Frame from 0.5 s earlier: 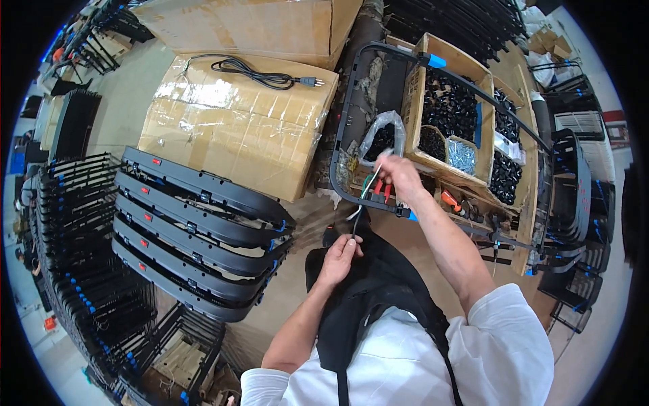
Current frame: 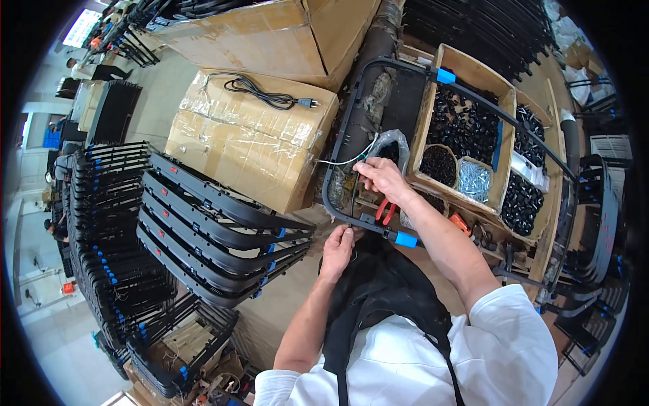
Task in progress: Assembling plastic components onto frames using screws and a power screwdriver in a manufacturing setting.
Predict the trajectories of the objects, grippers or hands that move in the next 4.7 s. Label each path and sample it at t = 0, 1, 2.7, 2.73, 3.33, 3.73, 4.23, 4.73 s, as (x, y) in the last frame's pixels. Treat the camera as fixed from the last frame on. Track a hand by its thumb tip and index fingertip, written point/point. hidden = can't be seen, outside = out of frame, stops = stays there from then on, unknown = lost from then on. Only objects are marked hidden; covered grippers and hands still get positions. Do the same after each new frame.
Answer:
black power cord with exposed white and green wires: (354, 199) (360, 197) (359, 212) (360, 212) (366, 201) (352, 200) (345, 211) (347, 220)
right hand: (358, 166)/(357, 173) (395, 159)/(396, 160) (360, 222)/(357, 223) (360, 222)/(356, 222) (349, 231)/(343, 225) (354, 229)/(353, 222) stops

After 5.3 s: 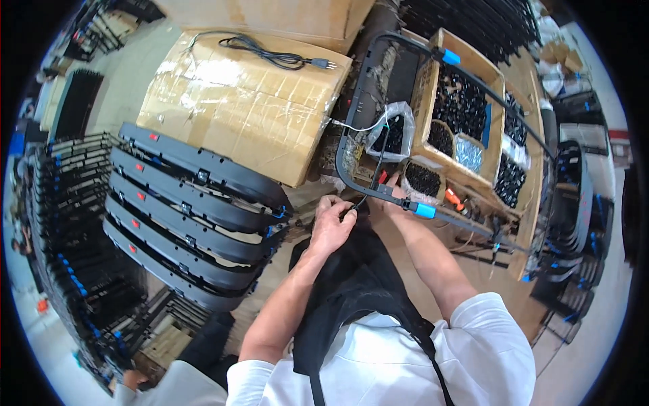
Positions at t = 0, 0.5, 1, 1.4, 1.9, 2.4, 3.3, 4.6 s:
black power cord with exposed white and green wires: (365, 196) (359, 195) (358, 192) (349, 189) (351, 179) stops
red-handled pliers: (385, 176) (381, 221) (372, 233) (368, 235) (369, 236) (355, 220) (364, 212) (401, 181)
left hand: (355, 212)/(351, 205) (357, 211)/(359, 211) (361, 211)/(365, 214) (356, 209)/(362, 211) (346, 183)/(342, 179) (378, 165)/(363, 161) (381, 163)/(367, 161) outside
right hand: (385, 187)/(395, 181) (374, 231)/(373, 236) (376, 252)/(387, 226) (375, 256)/(384, 222) (369, 258)/(379, 221) (346, 240)/(369, 212) (360, 242)/(364, 217) (417, 242)/(408, 240)

